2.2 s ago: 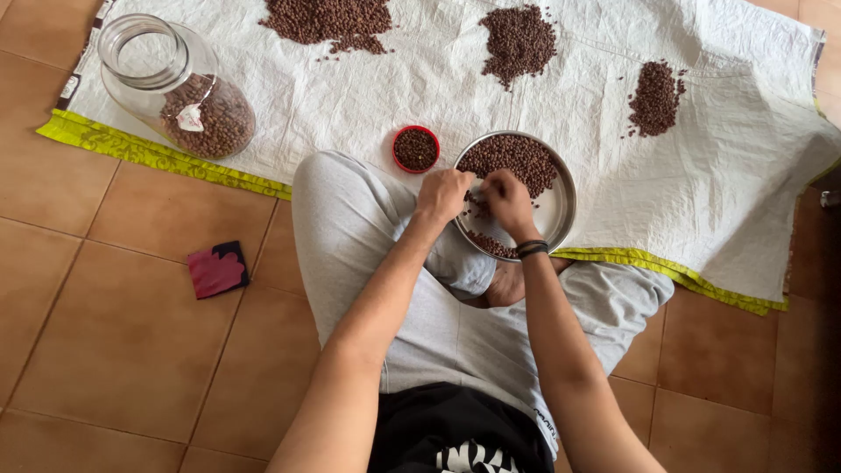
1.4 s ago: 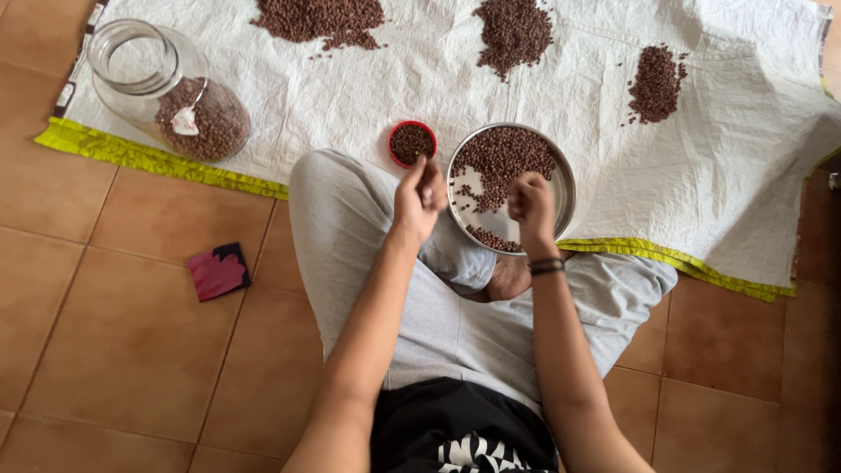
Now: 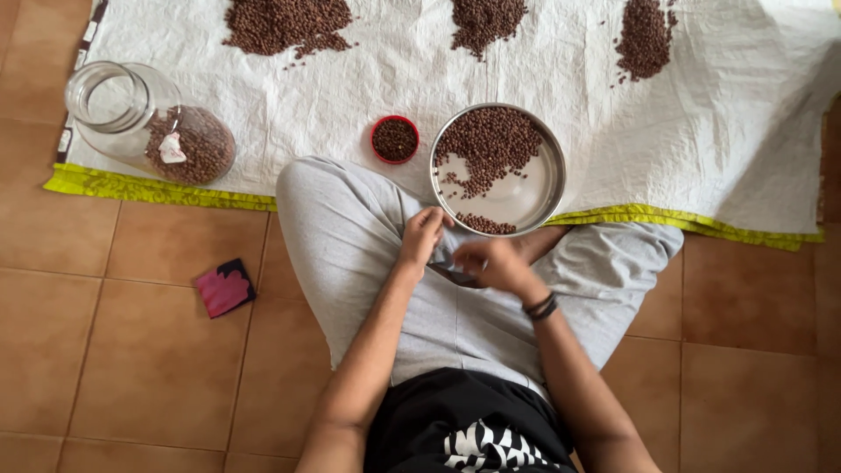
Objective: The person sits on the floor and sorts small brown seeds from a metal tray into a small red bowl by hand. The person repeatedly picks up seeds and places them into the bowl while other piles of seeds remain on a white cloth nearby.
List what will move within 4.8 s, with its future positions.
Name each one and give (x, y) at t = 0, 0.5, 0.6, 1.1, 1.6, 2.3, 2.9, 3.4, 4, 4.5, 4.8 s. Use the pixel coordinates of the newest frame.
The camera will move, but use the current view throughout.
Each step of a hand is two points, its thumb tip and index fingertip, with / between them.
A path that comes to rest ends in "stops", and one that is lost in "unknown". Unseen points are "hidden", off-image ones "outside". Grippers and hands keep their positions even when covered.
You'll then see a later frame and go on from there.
left hand: (440, 208)/(450, 223) (417, 208)/(428, 221) (417, 209)/(429, 222) (425, 210)/(435, 224) (394, 204)/(405, 209) (460, 223)/(472, 255) (440, 219)/(445, 236) (422, 216)/(426, 231) (397, 212)/(411, 227) (433, 222)/(444, 248) (395, 161)/(408, 179)
right hand: (464, 264)/(454, 257) (436, 295)/(422, 286) (437, 297)/(424, 290) (445, 269)/(429, 274) (436, 275)/(439, 275) (465, 259)/(463, 245) (481, 282)/(479, 275) (487, 257)/(484, 252) (513, 213)/(515, 212) (483, 237)/(481, 231) (572, 216)/(587, 203)

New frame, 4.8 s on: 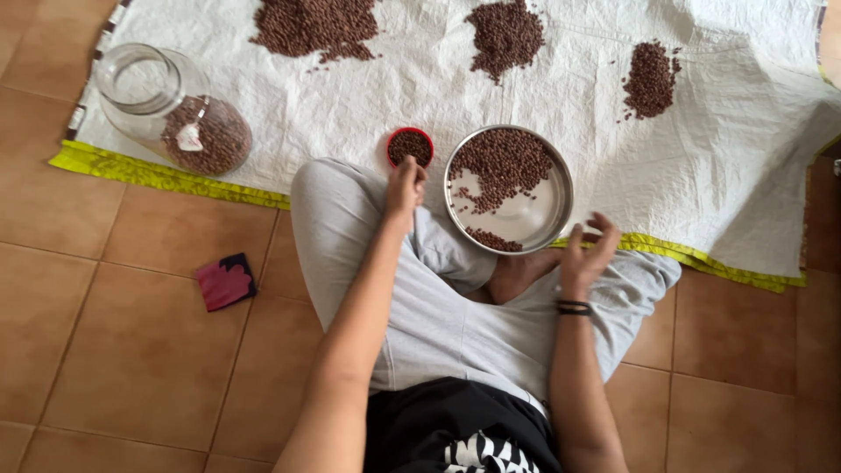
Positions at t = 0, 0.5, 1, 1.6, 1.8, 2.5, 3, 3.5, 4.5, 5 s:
left hand: (410, 160)/(421, 179) (448, 183)/(446, 170) (445, 180)/(445, 171) (454, 175)/(443, 180) (450, 166)/(443, 173) (450, 164)/(444, 172) (426, 170)/(432, 174) (446, 180)/(443, 180) (451, 187)/(450, 183) (453, 188)/(450, 184)
right hand: (575, 226)/(590, 215) (558, 226)/(577, 204) (495, 202)/(495, 199) (482, 198)/(485, 194) (483, 197)/(486, 196) (564, 203)/(567, 204) (548, 189)/(543, 181) (516, 188)/(513, 179) stops

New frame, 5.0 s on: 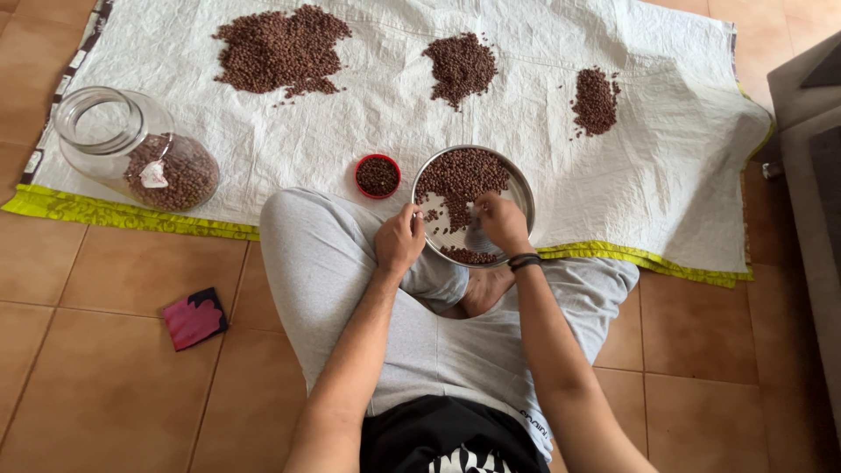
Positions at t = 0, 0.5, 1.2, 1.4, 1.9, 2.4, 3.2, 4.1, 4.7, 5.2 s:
right hand: (485, 208)/(480, 206) (472, 200)/(471, 194) (511, 213)/(511, 209) (494, 218)/(488, 202) (503, 218)/(496, 200) (514, 223)/(510, 205) (521, 226)/(512, 223) (508, 211)/(506, 202) (510, 209)/(512, 208) (486, 211)/(487, 206)

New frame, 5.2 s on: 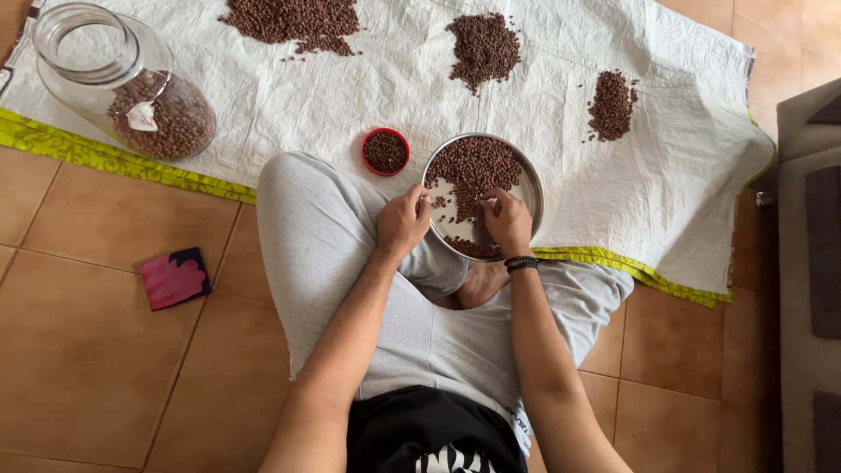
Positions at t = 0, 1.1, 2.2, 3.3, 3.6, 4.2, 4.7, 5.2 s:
right hand: (485, 203)/(487, 198) (512, 199)/(507, 194) (489, 213)/(481, 206) (479, 221)/(478, 213) (491, 221)/(490, 209) (478, 224)/(481, 218) (486, 207)/(481, 201) (466, 201)/(466, 196)

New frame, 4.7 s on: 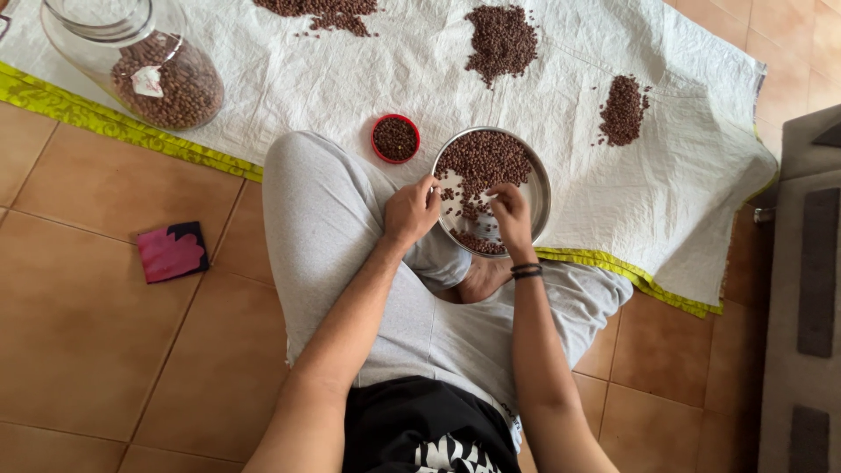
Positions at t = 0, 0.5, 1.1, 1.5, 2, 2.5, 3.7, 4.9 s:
left hand: (439, 188)/(435, 189) (438, 188)/(434, 188) (438, 187)/(435, 188) (440, 189)/(437, 188) (439, 189)/(436, 188) (440, 190)/(437, 191) (423, 176)/(434, 198) (427, 177)/(437, 192)
right hand: (494, 202)/(490, 195) (475, 195)/(475, 189) (477, 193)/(478, 189) (474, 196)/(476, 190) (478, 192)/(480, 185) (467, 193)/(469, 187) (496, 192)/(498, 183) (514, 216)/(515, 213)

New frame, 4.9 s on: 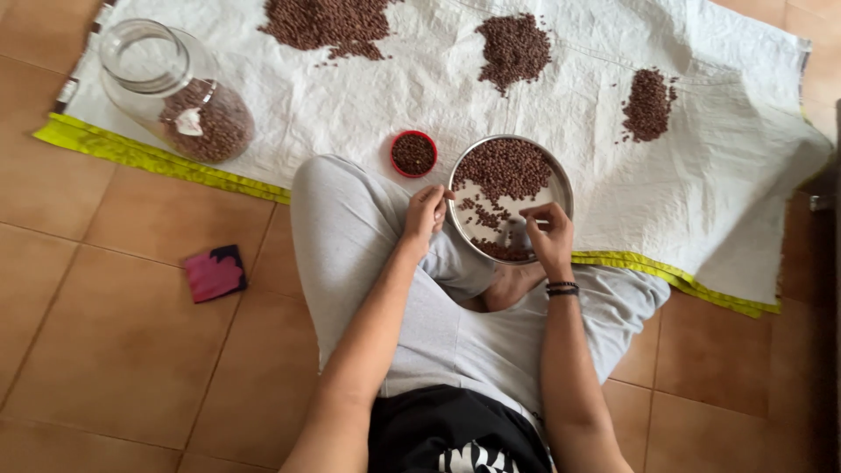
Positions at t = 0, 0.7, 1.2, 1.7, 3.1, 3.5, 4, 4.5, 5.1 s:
right hand: (529, 219)/(530, 215) (535, 230)/(531, 225) (533, 238)/(526, 235) (522, 217)/(520, 215) (499, 223)/(499, 217) (510, 220)/(509, 217) (494, 222)/(492, 217) (480, 234)/(477, 229) (486, 233)/(484, 227)

